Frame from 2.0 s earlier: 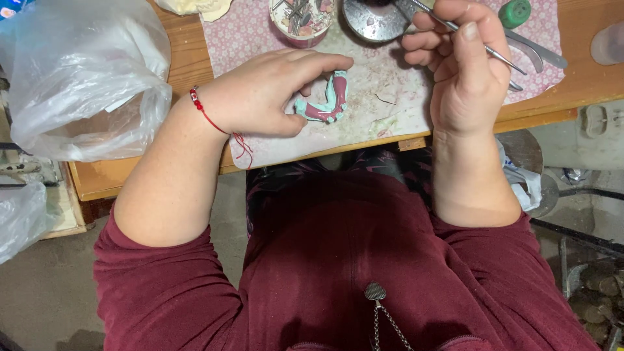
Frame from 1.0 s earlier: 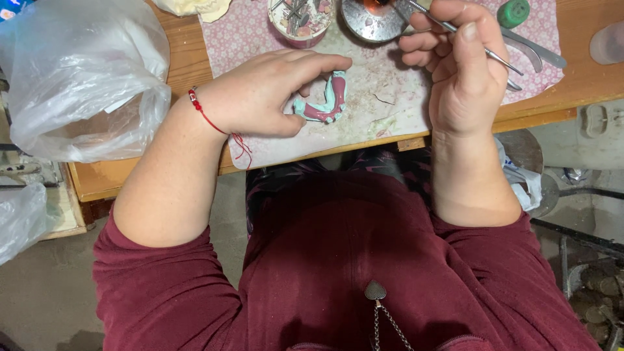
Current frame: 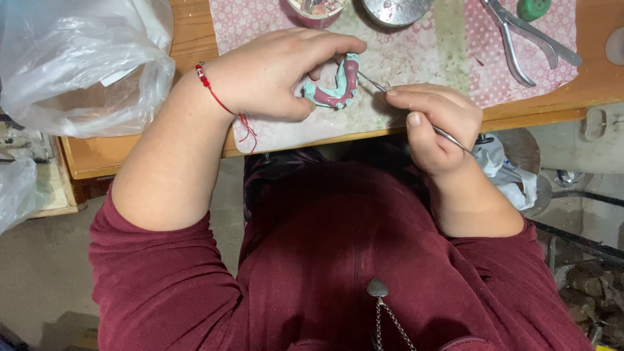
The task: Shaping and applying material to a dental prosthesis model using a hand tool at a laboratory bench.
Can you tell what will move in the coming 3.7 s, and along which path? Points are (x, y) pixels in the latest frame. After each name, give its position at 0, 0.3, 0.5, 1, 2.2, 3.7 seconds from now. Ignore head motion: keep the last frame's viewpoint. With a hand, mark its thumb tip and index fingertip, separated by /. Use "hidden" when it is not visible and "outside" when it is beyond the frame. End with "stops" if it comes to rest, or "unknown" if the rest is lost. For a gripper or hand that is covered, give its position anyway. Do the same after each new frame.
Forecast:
teal dental model with pink wax: (338, 88) (338, 88) (338, 88) (338, 89) (351, 81) (350, 81)
thin metal dental probe: (417, 114) (415, 115) (418, 115) (418, 115) (473, 45) (398, 147)
left hand: (303, 105)/(360, 50) (305, 103)/(359, 51) (303, 105)/(358, 54) (305, 106)/(358, 54) (328, 132)/(340, 53) (334, 129)/(338, 50)
right hand: (414, 111)/(392, 101) (411, 110)/(388, 100) (420, 114)/(394, 105) (417, 112)/(393, 106) (473, 35)/(455, 11) (391, 137)/(375, 139)

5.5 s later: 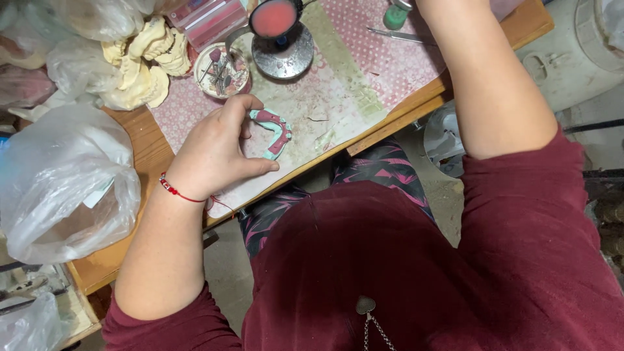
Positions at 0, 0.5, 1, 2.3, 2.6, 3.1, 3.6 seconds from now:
teal dental model with pink wax: (276, 131) (275, 132) (249, 111) (221, 96) (230, 101) (246, 83) (241, 97)
left hand: (274, 170)/(258, 110) (273, 171)/(256, 111) (259, 154)/(228, 87) (231, 135)/(174, 59) (242, 147)/(192, 65) (260, 132)/(212, 50) (267, 132)/(226, 47)

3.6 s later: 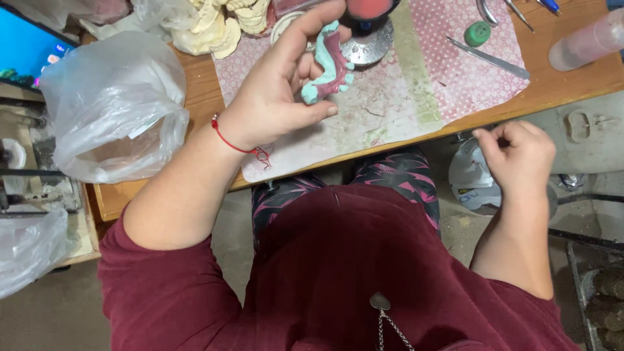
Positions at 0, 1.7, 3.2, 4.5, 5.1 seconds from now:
teal dental model with pink wax: (330, 64) (280, 27) (311, 55) (314, 60) (318, 75)
metal wax spatula with thick handle: hidden hidden (434, 39) (431, 40) (439, 73)
left hand: (341, 106)/(334, 11) (299, 57)/outside (316, 88)/(322, 8) (307, 94)/(330, 15) (331, 107)/(339, 30)

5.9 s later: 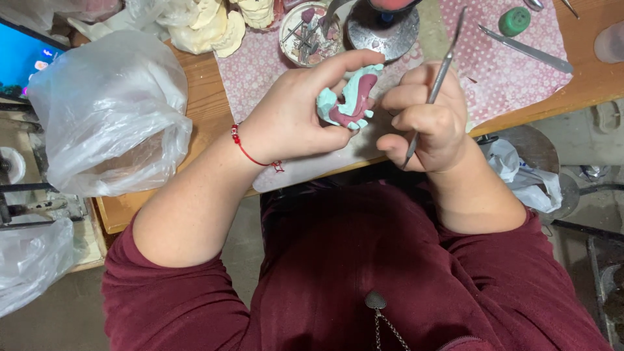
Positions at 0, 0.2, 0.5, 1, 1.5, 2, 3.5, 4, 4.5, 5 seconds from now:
teal dental model with pink wax: (352, 98) (347, 98) (332, 97) (321, 58) (323, 59) (332, 62) (338, 88) (331, 68) stops
metal wax spatula with thick handle: (435, 90) (450, 99) (483, 80) (465, 111) (454, 47) (460, 41) stops
left hand: (337, 128)/(379, 60) (342, 129)/(378, 55) (345, 136)/(371, 47) (341, 90)/(334, 3) (339, 87)/(335, 8) (330, 96)/(346, 14) (355, 114)/(367, 34) (345, 93)/(350, 13) (338, 94)/(350, 9) (337, 95)/(351, 8)
right hand: (386, 145)/(401, 123) (390, 117)/(416, 120) (395, 114)/(438, 124) (463, 117)/(432, 70) (439, 40)/(438, 34) (448, 33)/(439, 27) (464, 29)/(445, 28) (467, 28)/(449, 27) (464, 28)/(446, 26) (462, 30)/(443, 26)

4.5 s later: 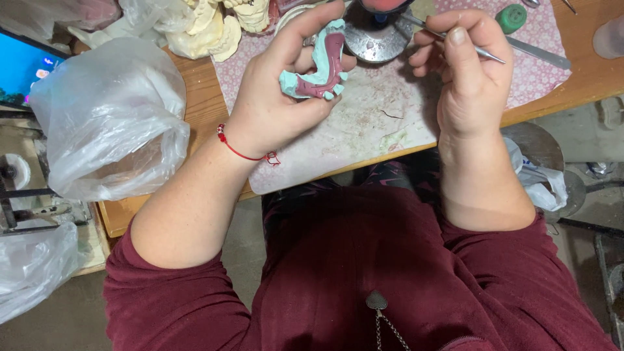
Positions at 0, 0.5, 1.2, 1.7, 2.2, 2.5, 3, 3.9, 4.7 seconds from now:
right hand: (452, 27)/(435, 26) (450, 29)/(433, 25) (449, 30)/(432, 27) (451, 30)/(434, 27) (451, 29)/(434, 27) (452, 30)/(436, 30) (453, 30)/(437, 29) (467, 27)/(450, 21) (464, 26)/(447, 24)

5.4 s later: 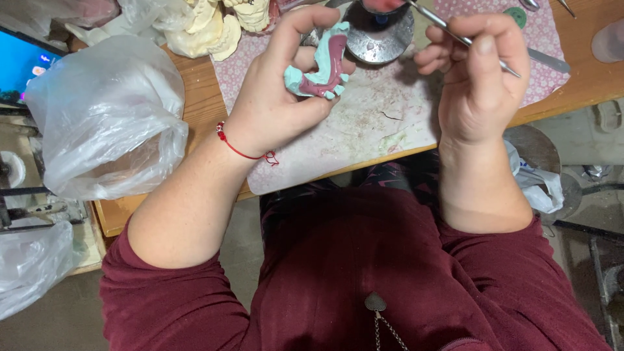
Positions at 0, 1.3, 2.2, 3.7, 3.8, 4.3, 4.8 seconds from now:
teal dental model with pink wax: (325, 67) (332, 79) (333, 80) (328, 72) (328, 72) (330, 75) (332, 77)
metal wax spatula with thick handle: (460, 38) (419, 89) (410, 93) (461, 28) (461, 28) (449, 67) (411, 84)
left hand: (322, 100)/(333, 23) (322, 110)/(348, 43) (322, 112)/(349, 44) (320, 104)/(343, 34) (321, 104)/(343, 34) (321, 107)/(345, 37) (319, 108)/(345, 40)
right hand: (478, 40)/(460, 31) (427, 94)/(415, 86) (415, 99)/(403, 92) (478, 20)/(461, 19) (476, 21)/(460, 19) (458, 59)/(442, 55) (417, 89)/(407, 80)

